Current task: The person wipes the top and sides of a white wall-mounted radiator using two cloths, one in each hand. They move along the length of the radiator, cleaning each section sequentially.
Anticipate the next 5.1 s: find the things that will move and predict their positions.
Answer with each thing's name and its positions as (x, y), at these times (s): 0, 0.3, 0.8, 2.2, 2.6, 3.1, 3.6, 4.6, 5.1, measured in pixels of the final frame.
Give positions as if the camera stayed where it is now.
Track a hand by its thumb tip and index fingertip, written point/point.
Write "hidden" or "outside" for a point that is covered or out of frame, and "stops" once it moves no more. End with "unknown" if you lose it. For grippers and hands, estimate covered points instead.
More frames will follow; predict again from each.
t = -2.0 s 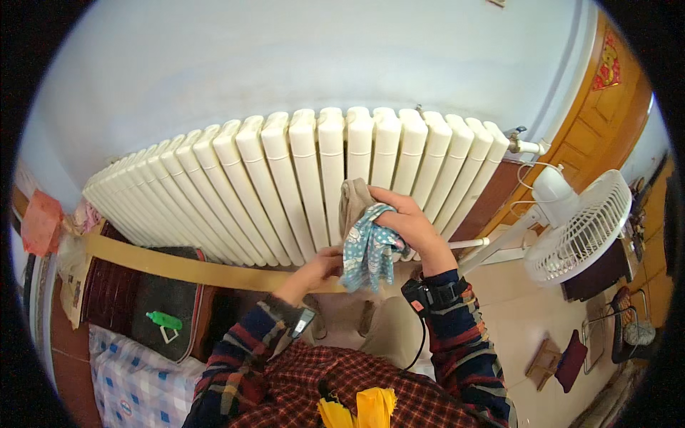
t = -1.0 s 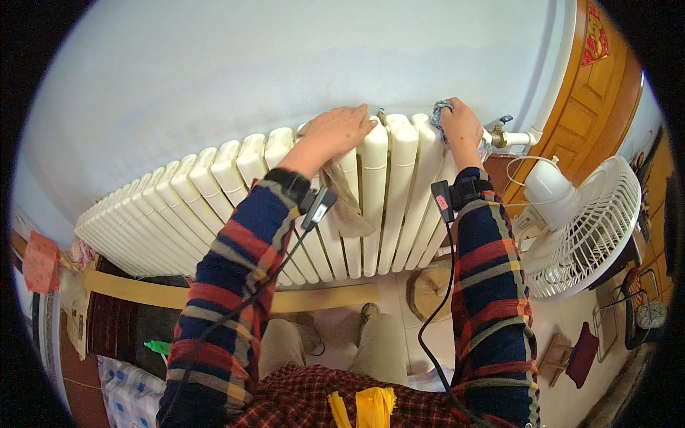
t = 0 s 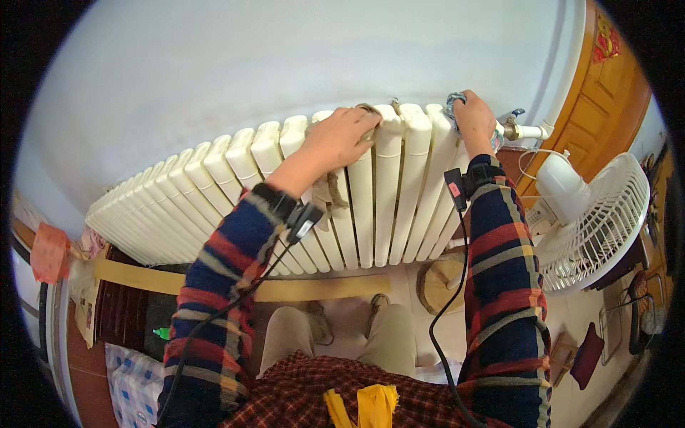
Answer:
grey-beige cloth: (335, 182) (361, 149) (382, 205) (371, 173) (380, 163) (376, 143) (394, 126) (394, 127) (397, 153)
blue patterned cloth: (454, 106) (452, 105) (452, 104) (451, 106) (433, 159) (379, 193) (397, 184) (390, 190) (390, 224)
left hand: (364, 135)/(373, 125) (381, 93)/(395, 81) (361, 200)/(370, 195) (396, 123)/(400, 112) (392, 110)/(400, 99) (389, 120)/(399, 99) (392, 101)/(387, 99) (388, 104)/(384, 99) (395, 118)/(390, 118)
right hand: (459, 100)/(463, 98) (457, 100)/(460, 98) (456, 99)/(460, 97) (457, 100)/(457, 94) (436, 117)/(429, 118) (378, 153)/(386, 153) (403, 148)/(409, 135) (399, 156)/(399, 144) (403, 187)/(400, 173)

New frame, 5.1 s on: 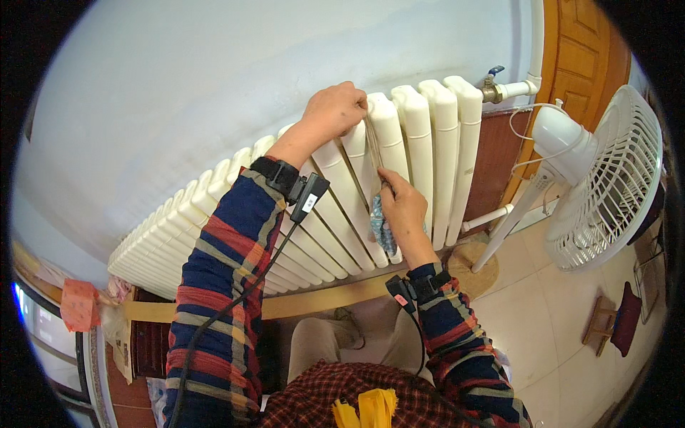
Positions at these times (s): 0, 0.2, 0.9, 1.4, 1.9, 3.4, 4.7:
grey-beige cloth: (374, 148) (361, 114) (354, 168) (369, 126) (337, 132) (340, 232) (265, 185)
blue patterned cloth: (382, 223) (379, 188) (379, 242) (383, 201) (364, 218) (379, 284) (393, 121)
left hand: (361, 113)/(358, 114) (347, 90)/(343, 89) (338, 127)/(333, 125) (351, 100)/(349, 101) (315, 92)/(319, 87) (320, 208)/(320, 207) (257, 146)/(259, 142)
right hand: (388, 182)/(382, 168) (380, 151)/(376, 137) (379, 208)/(370, 190) (386, 165)/(379, 151) (364, 175)/(357, 158) (359, 259)/(351, 250) (391, 79)/(399, 80)

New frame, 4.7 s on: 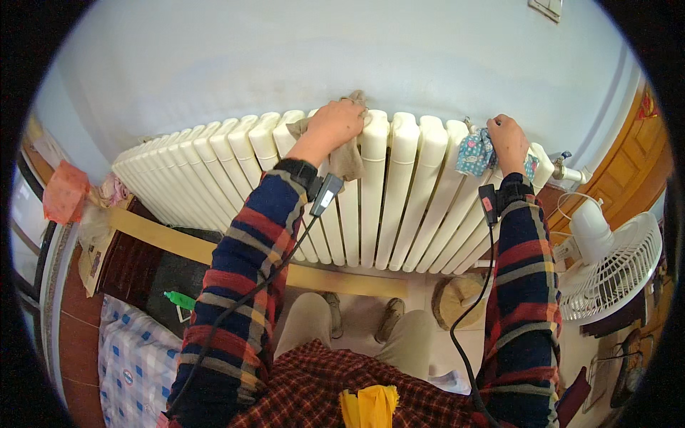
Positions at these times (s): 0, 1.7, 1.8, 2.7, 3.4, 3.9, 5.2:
grey-beige cloth: (347, 152) (371, 158) (373, 160) (359, 158) (348, 155) (381, 137) (379, 178)
blue patterned cloth: (477, 153) (474, 151) (473, 151) (386, 196) (415, 221) (372, 192) (372, 239)
left hand: (361, 114)/(358, 110) (382, 128)/(387, 126) (379, 131)/(387, 128) (364, 128)/(364, 111) (359, 124)/(363, 130) (388, 105)/(388, 97) (380, 150)/(379, 149)
right hand: (493, 121)/(496, 124) (493, 120)/(495, 122) (493, 120)/(495, 123) (399, 158)/(393, 156) (408, 178)/(407, 174) (383, 156)/(375, 162) (381, 211)/(377, 217)

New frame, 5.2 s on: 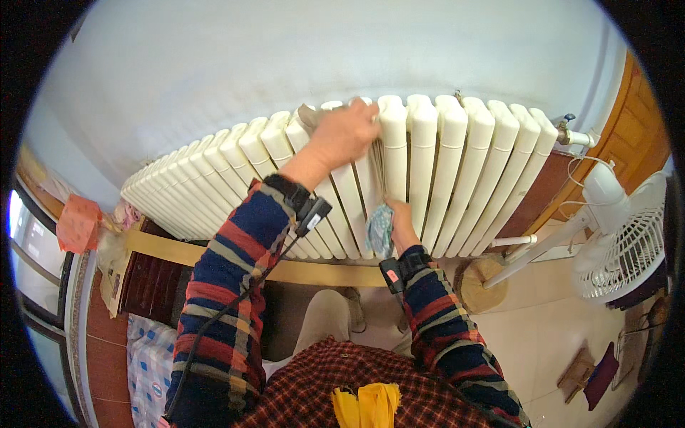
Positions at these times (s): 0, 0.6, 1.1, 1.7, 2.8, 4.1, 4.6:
grey-beige cloth: (377, 166) (348, 226) (348, 133) (359, 134) (360, 165) (340, 142) (339, 144)
blue patterned cloth: (380, 229) (412, 256) (376, 105) (388, 129) (377, 137) (362, 115) (362, 110)
left hand: (370, 138)/(369, 137) (314, 218)/(313, 219) (338, 184)/(338, 161) (353, 186)/(358, 161) (357, 207)/(366, 192) (339, 177)/(331, 148) (333, 182)/(334, 153)
right hand: (386, 199)/(382, 206) (395, 236)/(398, 222) (355, 71)/(352, 64) (376, 107)/(360, 101) (358, 112)/(354, 104) (336, 112)/(333, 107) (331, 115)/(326, 97)

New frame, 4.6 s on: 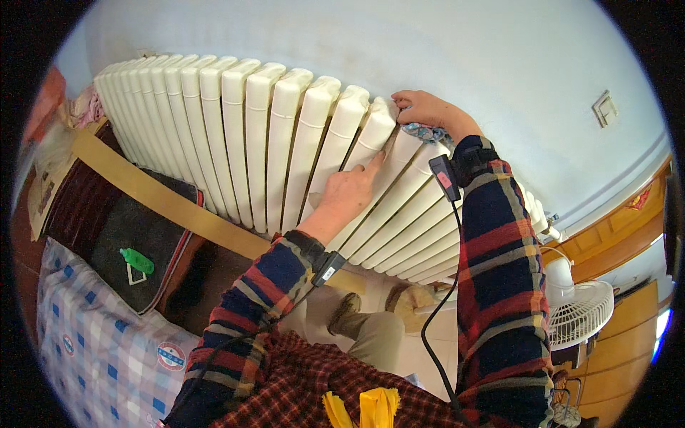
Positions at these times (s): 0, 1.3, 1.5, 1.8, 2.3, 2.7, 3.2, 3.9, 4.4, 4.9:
grey-beige cloth: (387, 148) (361, 183) (354, 201) (337, 219) (363, 199) (402, 177) (383, 103) (390, 104) (386, 93) (327, 78)
blue patterned cloth: (424, 132) (407, 160) (402, 164) (373, 184) (435, 204) (460, 167) (461, 167) (474, 149) (473, 146) (466, 146)
left hand: (364, 180)/(379, 153) (331, 211)/(339, 199) (330, 222)/(333, 220) (326, 225)/(332, 207) (353, 189)/(356, 169) (397, 182)/(404, 173) (387, 106)/(383, 102) (374, 108)/(375, 103) (377, 97)/(372, 95) (338, 68)/(342, 64)
right hand: (399, 119)/(393, 97) (374, 185)/(380, 154) (373, 183)/(374, 161) (358, 195)/(356, 189) (457, 185)/(454, 173) (475, 140)/(471, 135) (475, 141)/(472, 137) (464, 141)/(465, 134) stops

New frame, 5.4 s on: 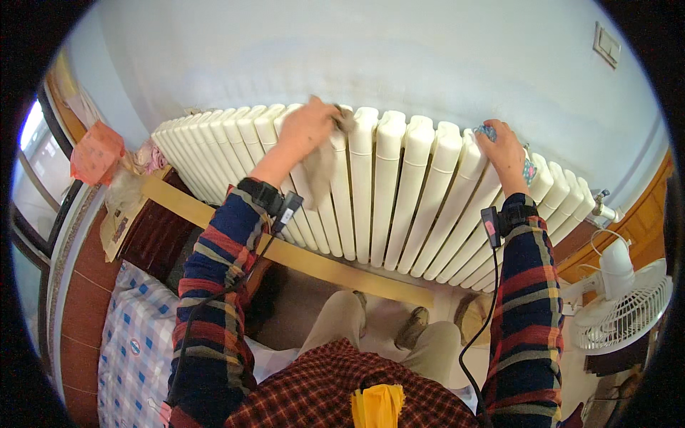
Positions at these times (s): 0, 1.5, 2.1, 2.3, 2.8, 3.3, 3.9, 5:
grey-beige cloth: (323, 155) (316, 203) (342, 189) (345, 189) (357, 174) (349, 169) (358, 128) (383, 132)
blue patterned cloth: (487, 135) (487, 134) (488, 134) (488, 134) (487, 134) (490, 133) (498, 150) (506, 161)
left hand: (329, 116)/(334, 113) (331, 171)/(335, 169) (346, 156)/(342, 153) (343, 146)/(340, 140) (362, 144)/(368, 138) (346, 127)/(351, 119) (344, 145)/(350, 132) (381, 126)/(385, 127)
right hand: (480, 132)/(488, 126) (481, 131)/(488, 123) (483, 132)/(490, 124) (482, 131)/(489, 123) (482, 131)/(490, 124) (485, 132)/(491, 124) (498, 155)/(501, 150) (508, 154)/(509, 151)

